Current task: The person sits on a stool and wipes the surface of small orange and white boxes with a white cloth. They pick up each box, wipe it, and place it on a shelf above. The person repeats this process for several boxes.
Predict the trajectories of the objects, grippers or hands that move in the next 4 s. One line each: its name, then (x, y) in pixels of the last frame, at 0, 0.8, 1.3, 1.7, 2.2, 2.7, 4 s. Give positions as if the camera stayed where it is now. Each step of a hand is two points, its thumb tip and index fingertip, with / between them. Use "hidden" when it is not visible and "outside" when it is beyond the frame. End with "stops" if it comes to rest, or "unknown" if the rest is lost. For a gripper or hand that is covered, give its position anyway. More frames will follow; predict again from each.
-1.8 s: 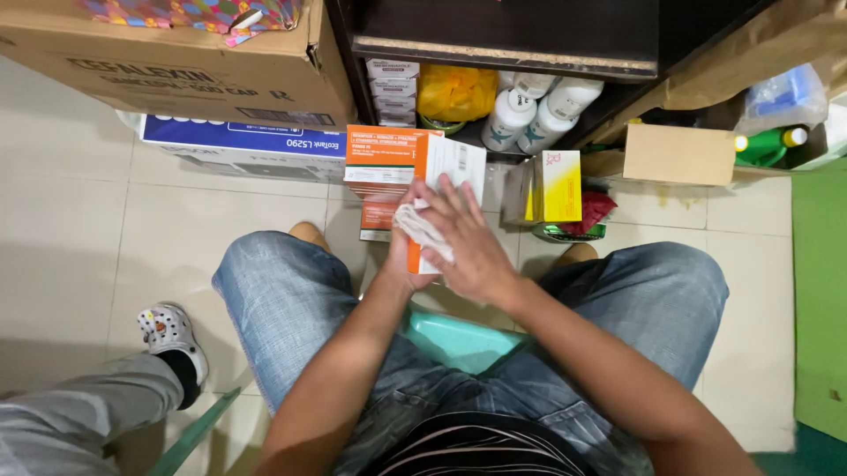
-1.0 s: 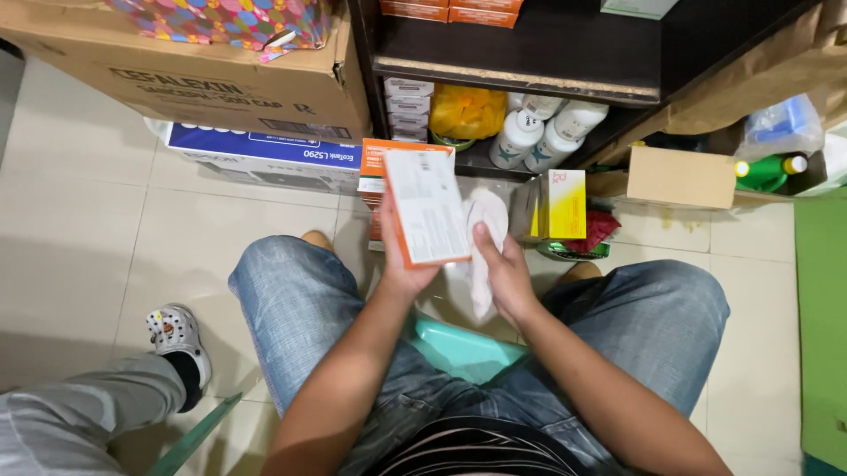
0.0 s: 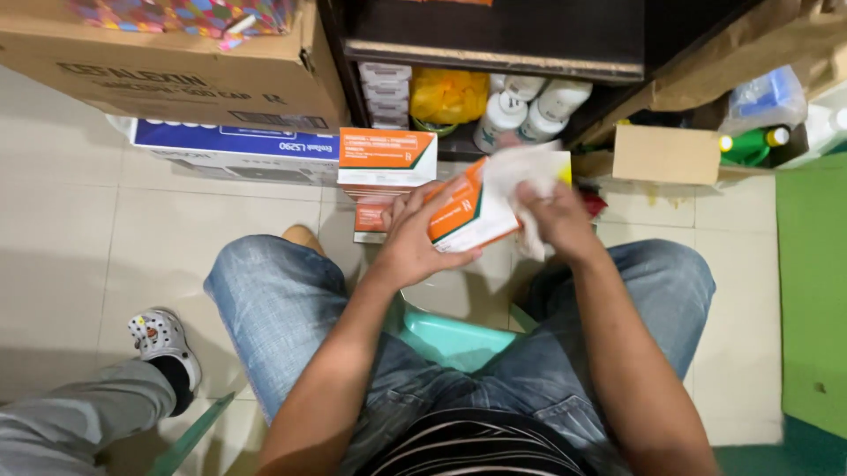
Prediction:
white cloth: (524, 178) (563, 186) (550, 194) stops
orange and white medicine box: (470, 209) (463, 237) (438, 238) (485, 99) outside outside hidden
left hand: (478, 261)/(463, 179) (463, 284)/(475, 209) (438, 278)/(460, 207) (438, 198)/(401, 137) (418, 206)/(390, 145) (416, 203)/(387, 145) (320, 194)/(325, 187)
right hand: (523, 184)/(521, 196) (530, 226)/(545, 193) (488, 234)/(477, 205) (522, 157)/(539, 124) outside outside (411, 227)/(397, 226)

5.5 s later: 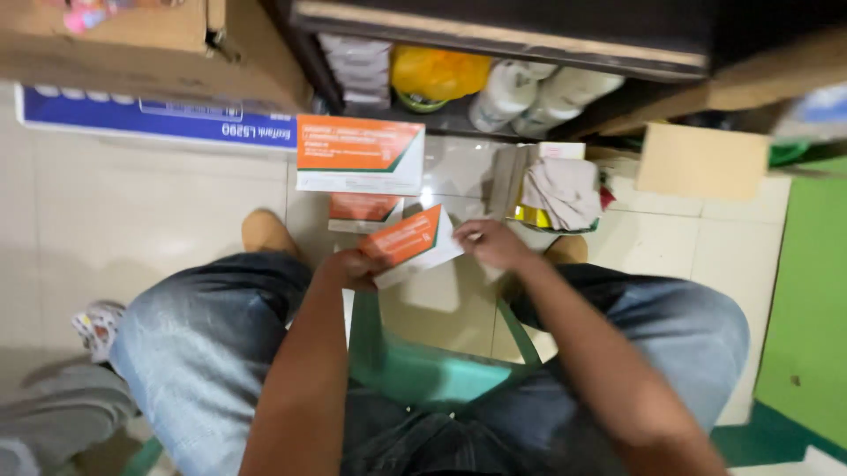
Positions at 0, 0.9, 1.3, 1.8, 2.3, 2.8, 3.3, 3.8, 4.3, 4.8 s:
white cloth: (562, 193) (585, 218) (426, 298) (428, 298) (566, 248) (586, 213) (472, 285) (477, 295) (466, 310) (525, 317)
orange and white medicine box: (412, 246) (466, 277) (474, 292) (466, 272) (466, 305) (504, 292) (453, 281) (444, 272) (442, 318) (438, 292)
left hand: (392, 260)/(384, 262) (434, 281)/(429, 241) (391, 263)/(439, 247) (407, 259)/(450, 240) (396, 265)/(441, 249) (471, 270)/(455, 249) (438, 250)/(442, 232) (425, 245)/(461, 257) (413, 256)/(475, 262) (366, 239)/(444, 229)
right hand: (463, 236)/(457, 232) (636, 190)/(602, 176) (435, 301)/(443, 263) (438, 296)/(445, 273) (592, 214)/(576, 199) (582, 220)/(587, 201) (443, 269)/(466, 242) (462, 294)/(478, 253) (455, 283)/(481, 258) (505, 289)/(500, 259)

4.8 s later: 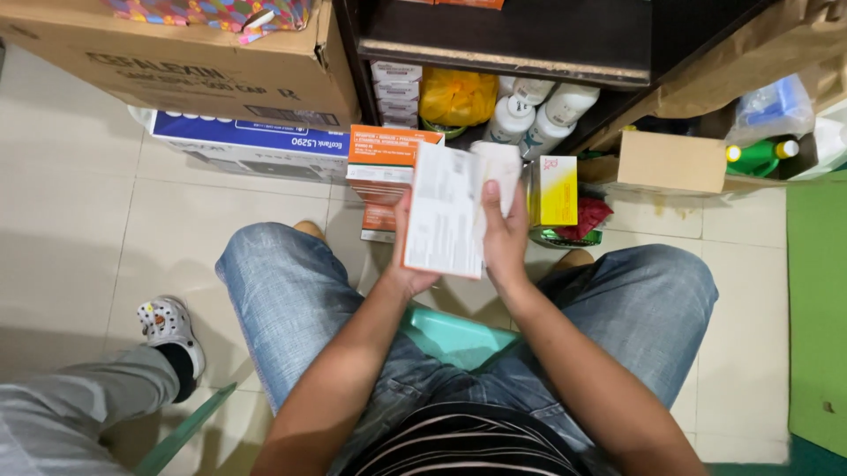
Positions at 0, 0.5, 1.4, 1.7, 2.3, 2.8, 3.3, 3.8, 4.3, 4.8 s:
white cloth: (496, 172) (481, 194) (524, 165) (570, 171) (547, 182) (548, 195) (548, 208) stops
orange and white medicine box: (446, 212) (403, 181) (485, 238) (477, 244) (470, 228) (473, 187) outside outside outside outside
left hand: (394, 189)/(450, 192) (366, 178)/(428, 176) (484, 289)/(493, 212) (475, 284)/(487, 212) (461, 268)/(486, 196) (450, 232)/(503, 189) (470, 155)/(511, 116) (433, 173)/(457, 142) (442, 204)/(463, 175) (417, 196)/(425, 167)
right hand: (489, 186)/(486, 177) (466, 208)/(497, 184) (521, 179)/(524, 171) (566, 177)/(581, 165) (548, 172)/(557, 164) (526, 209)/(528, 180) (562, 22)/(591, 2) outside outside outside

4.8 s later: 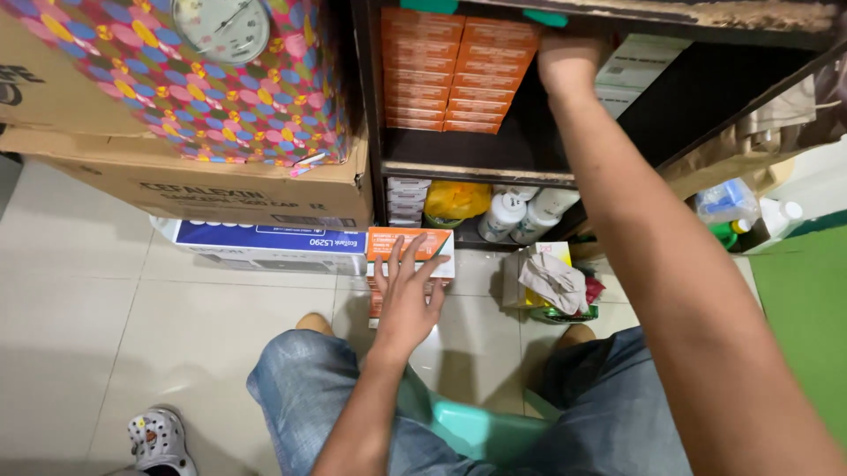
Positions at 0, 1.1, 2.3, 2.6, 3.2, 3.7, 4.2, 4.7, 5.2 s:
white cloth: (553, 280) (553, 280) (553, 280) (553, 280) (553, 280) (543, 274) (557, 267) (462, 323) (475, 307)
orange and white medicine box: hidden hidden (398, 337) (404, 339) (416, 343) (472, 341) (485, 309) (500, 302) (500, 300)
left hand: (438, 289)/(444, 263) (423, 277)/(425, 252) (396, 356)/(375, 348) (392, 345)/(371, 337) (390, 358)/(381, 365) (461, 361)/(440, 344) (466, 329)/(461, 308) (432, 298)/(467, 299) (446, 294)/(461, 285)
right hand: (563, 35)/(572, 30) (530, 103)/(528, 88) (432, 359)/(432, 345) (421, 354)/(422, 341) (463, 347)/(457, 338) (543, 303)/(551, 272) (585, 259)/(563, 259) (455, 342)/(460, 324) (472, 309)/(481, 291)

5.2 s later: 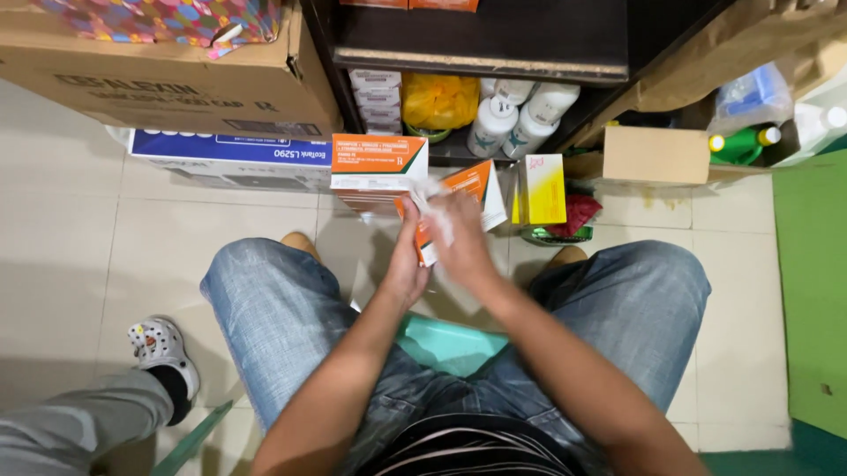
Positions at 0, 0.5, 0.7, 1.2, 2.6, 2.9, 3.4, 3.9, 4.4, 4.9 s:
white cloth: (434, 212) (529, 192) (521, 194) (448, 219) (394, 253) (498, 175) (534, 158) (402, 250) (514, 167) (529, 182)
orange and white medicine box: (461, 205) (465, 206) (467, 216) (435, 222) (435, 209) (439, 226) (447, 240) (418, 195) (438, 198) (440, 210)
left hand: (403, 198)/(427, 195) (436, 220)/(432, 209) (454, 236)/(425, 190) (415, 211)/(428, 202) (401, 213)/(432, 213) (396, 207)/(428, 210) (411, 209)/(435, 227) (389, 204)/(419, 205) (433, 227)/(423, 187) (423, 234)/(456, 210)
right hand: (433, 215)/(444, 197) (551, 164)/(523, 157) (542, 169)/(531, 167) (451, 215)/(460, 201) (420, 267)/(411, 248) (485, 185)/(497, 167) (523, 157)/(536, 154) (422, 257)/(411, 242) (500, 184)/(511, 180) (525, 182)/(533, 175)

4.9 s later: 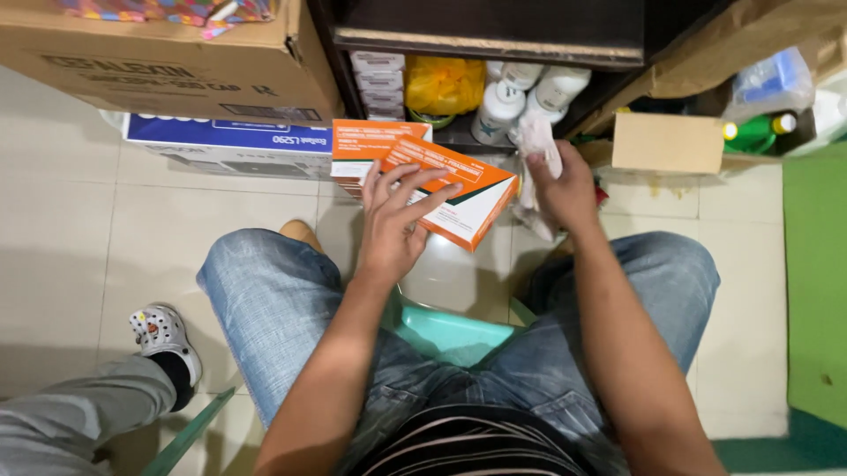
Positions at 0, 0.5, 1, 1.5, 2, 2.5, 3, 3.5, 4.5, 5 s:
white cloth: (536, 161) (553, 171) (546, 175) stops
orange and white medicine box: (443, 190) (440, 187) (438, 180) outside outside outside hidden hidden hidden hidden
left hand: (425, 215)/(460, 190) (420, 213)/(462, 191) (419, 212)/(458, 183) (414, 187)/(412, 133) (423, 202)/(423, 164) (430, 207)/(426, 169) (435, 205)/(436, 171) (438, 205)/(439, 174) stops
right hand: (532, 161)/(540, 154) (522, 208)/(533, 172) (489, 206)/(481, 173) outside outside outside unknown

